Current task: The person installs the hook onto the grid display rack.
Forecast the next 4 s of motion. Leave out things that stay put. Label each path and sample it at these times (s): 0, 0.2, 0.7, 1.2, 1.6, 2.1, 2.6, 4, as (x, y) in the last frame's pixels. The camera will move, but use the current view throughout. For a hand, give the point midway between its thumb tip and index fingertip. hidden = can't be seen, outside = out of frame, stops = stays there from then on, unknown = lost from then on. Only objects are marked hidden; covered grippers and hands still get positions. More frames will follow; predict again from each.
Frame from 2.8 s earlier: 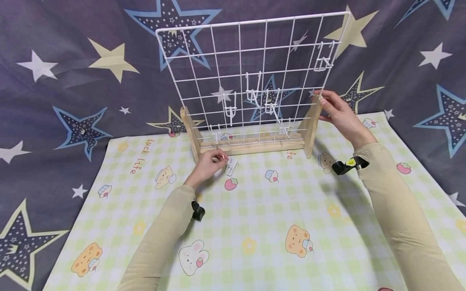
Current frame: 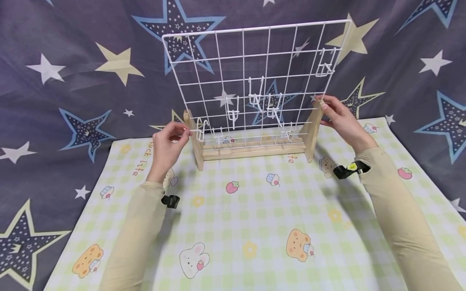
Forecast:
white wire hook: (202, 130) (200, 121) (194, 109) (185, 95) (181, 80) (176, 67) (181, 70) (187, 75)
left hand: (182, 130) (182, 121) (177, 109) (166, 95) (161, 79) (158, 64) (166, 68) (177, 83)

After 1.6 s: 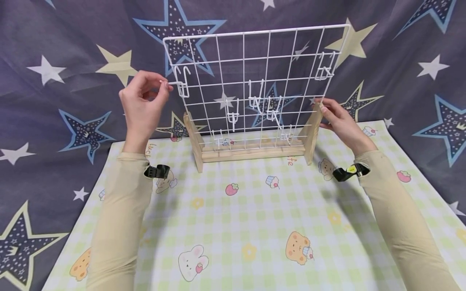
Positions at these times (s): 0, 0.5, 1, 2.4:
white wire hook: (181, 82) (177, 69) (181, 72) (188, 77)
left hand: (161, 81) (159, 66) (167, 70) (178, 85)

